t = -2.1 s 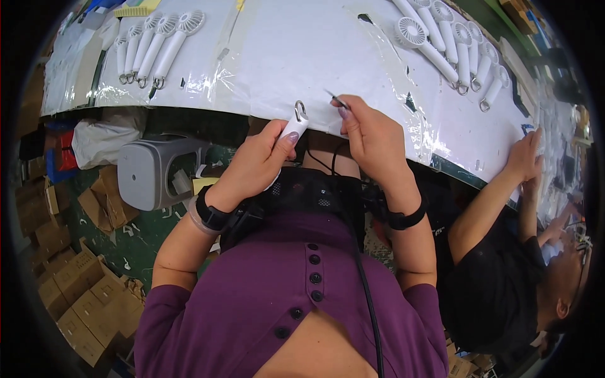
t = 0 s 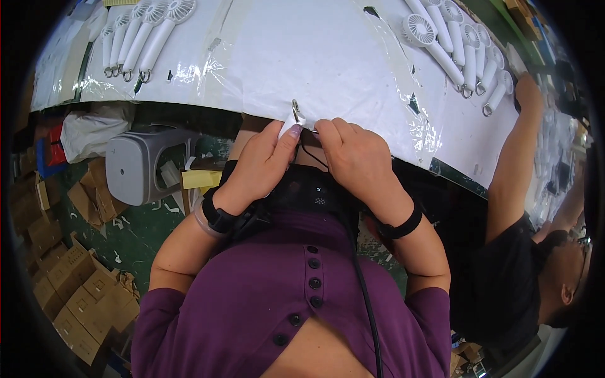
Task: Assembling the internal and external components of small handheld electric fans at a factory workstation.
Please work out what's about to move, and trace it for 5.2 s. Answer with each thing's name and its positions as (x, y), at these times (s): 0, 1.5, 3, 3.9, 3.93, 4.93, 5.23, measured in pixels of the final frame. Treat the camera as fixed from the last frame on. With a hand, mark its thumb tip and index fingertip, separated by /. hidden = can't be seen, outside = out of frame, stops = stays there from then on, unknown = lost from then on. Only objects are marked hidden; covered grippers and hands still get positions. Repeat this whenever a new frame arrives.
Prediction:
white handheld fan: (288, 137) (286, 134) (281, 144) (281, 136) (283, 131) (290, 147) (262, 110)
slim metal utility knife: (313, 130) (310, 128) (307, 125) hidden hidden (341, 94) (327, 82)
left hand: (294, 130)/(290, 146) (296, 129)/(283, 136) (289, 126)/(290, 145) (290, 132)/(286, 132) (295, 132)/(292, 123) (264, 161)/(313, 121) (277, 135)/(290, 93)
right hand: (326, 139)/(327, 133) (329, 146)/(332, 139) (327, 137)/(326, 130) (323, 136)/(330, 130) (330, 131)/(340, 127) (321, 80)/(316, 87) (300, 77)/(299, 89)

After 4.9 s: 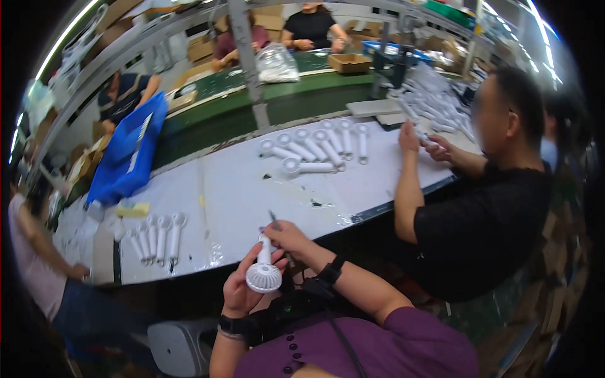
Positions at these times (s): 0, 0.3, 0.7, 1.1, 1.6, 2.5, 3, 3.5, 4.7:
white handheld fan: (265, 265) (245, 257) (230, 222) (232, 215) (218, 204) (222, 203) (223, 203) (221, 205) (230, 200)
slim metal utility knife: (277, 228) (269, 227) (271, 206) (273, 204) (242, 194) (261, 190) (259, 191) (258, 194) (267, 192)
left hand: (247, 265)/(263, 243) (256, 262)/(251, 240) (238, 231)/(238, 225) (240, 218)/(240, 218) (228, 207)/(228, 204) (235, 212)/(228, 206) (236, 211)/(226, 207) (237, 213)/(225, 209) (242, 210)/(233, 208)
right hand: (262, 227)/(265, 233) (254, 232)/(259, 240) (262, 219)/(256, 220) (270, 209)/(265, 212) (243, 196)/(241, 202) (264, 197)/(258, 200) (265, 199)/(260, 203) (264, 201)/(259, 205) (270, 200)/(266, 202)

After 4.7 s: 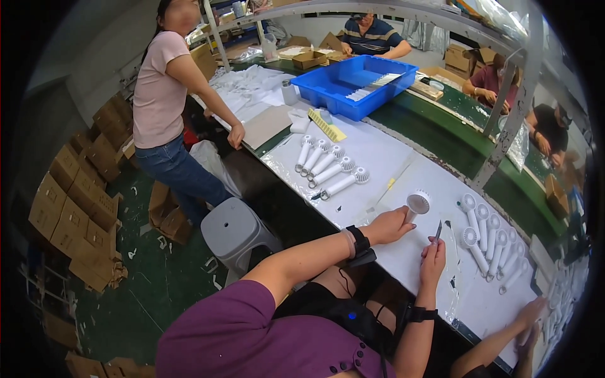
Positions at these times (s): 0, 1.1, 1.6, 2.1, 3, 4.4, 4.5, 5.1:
white handheld fan: (414, 210) (406, 209) (408, 208) (367, 179) (340, 196) (353, 190) stops
left hand: (412, 226)/(407, 216) (386, 233)/(383, 211) (401, 226)/(401, 205) (365, 202)/(363, 192) (334, 207)/(333, 197) (240, 333)/(237, 320) (239, 332)/(236, 319) (236, 306)/(233, 296)

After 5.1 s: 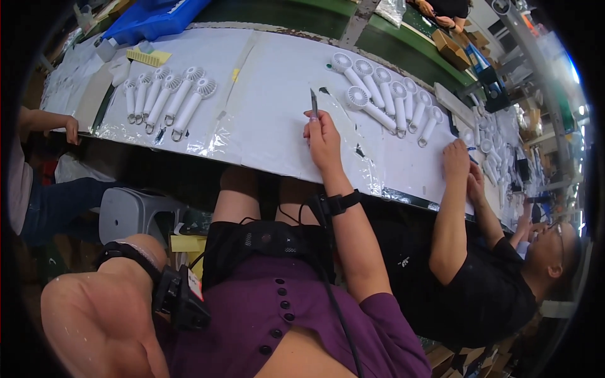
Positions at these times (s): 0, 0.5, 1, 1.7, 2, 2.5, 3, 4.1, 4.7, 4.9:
slim metal utility knife: (315, 106) (314, 106) (319, 108) (328, 99) (143, 216) (176, 294) (208, 341) hidden hidden hidden
left hand: outside outside/(103, 372) outside unknown
right hand: (313, 117)/(306, 115) (313, 117)/(307, 115) (317, 121)/(311, 117) (318, 109)/(310, 103) (150, 209)/(148, 204) (196, 337)/(195, 334) (197, 334)/(201, 334) (176, 329)/(174, 329) (295, 262)/(297, 261) (269, 263)/(269, 263)

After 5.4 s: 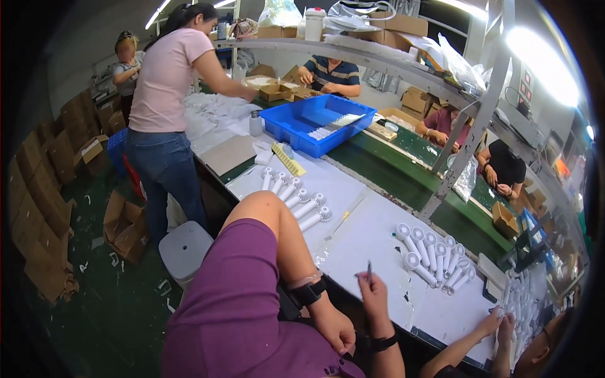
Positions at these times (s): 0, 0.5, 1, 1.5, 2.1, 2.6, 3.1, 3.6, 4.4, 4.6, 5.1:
slim metal utility knife: (369, 272) (260, 282) (388, 276) (398, 293) (401, 287) (398, 278) (400, 279) (399, 276) (388, 286) (261, 304) (409, 299)
left hand: (342, 354)/(336, 353) (339, 339)/(334, 339) (283, 313)/(279, 311) (275, 309)/(270, 312) (287, 297)/(283, 301) (308, 278)/(307, 281) (321, 286)/(322, 286) (299, 281)/(295, 285) (314, 309)/(312, 306) (327, 316)/(323, 314) (341, 310)/(333, 310)
right hand: (360, 278)/(358, 278) (252, 298)/(249, 291) (381, 282)/(378, 284) (385, 297)/(382, 297) (390, 291)/(388, 292) (389, 284)/(385, 281) (391, 285)/(387, 282) (392, 282)/(387, 279) (377, 271)/(367, 271) (281, 317)/(266, 321) (396, 303)/(394, 298)

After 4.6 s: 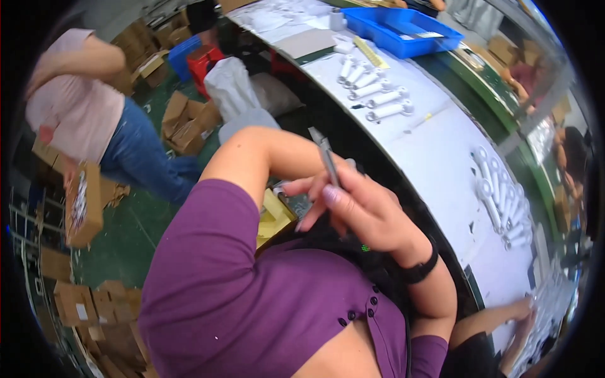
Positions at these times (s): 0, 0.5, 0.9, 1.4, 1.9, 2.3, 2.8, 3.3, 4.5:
slim metal utility knife: (328, 163) (473, 230) (498, 220) (487, 215) (484, 208) (467, 202) (471, 196) (471, 195) (472, 191)
white handheld fan: (490, 203) (490, 203) (487, 197) (479, 202) (472, 189) (449, 178) (450, 137) (447, 142) (447, 160)
left hand: (385, 222)/(381, 220) (406, 215)/(396, 215) (435, 188)/(424, 189) (430, 187)/(421, 190) (453, 185)/(454, 183) (452, 180)/(453, 179) (456, 142)/(455, 149) (456, 146)/(456, 143) (444, 169)/(449, 159)
right hand: (351, 185)/(329, 189) (460, 229)/(459, 223) (489, 218)/(492, 216) (475, 220)/(484, 220) (471, 204)/(463, 203) (452, 196)/(448, 195) (453, 184)/(448, 182) (452, 183)/(451, 184) (462, 189)/(459, 186)

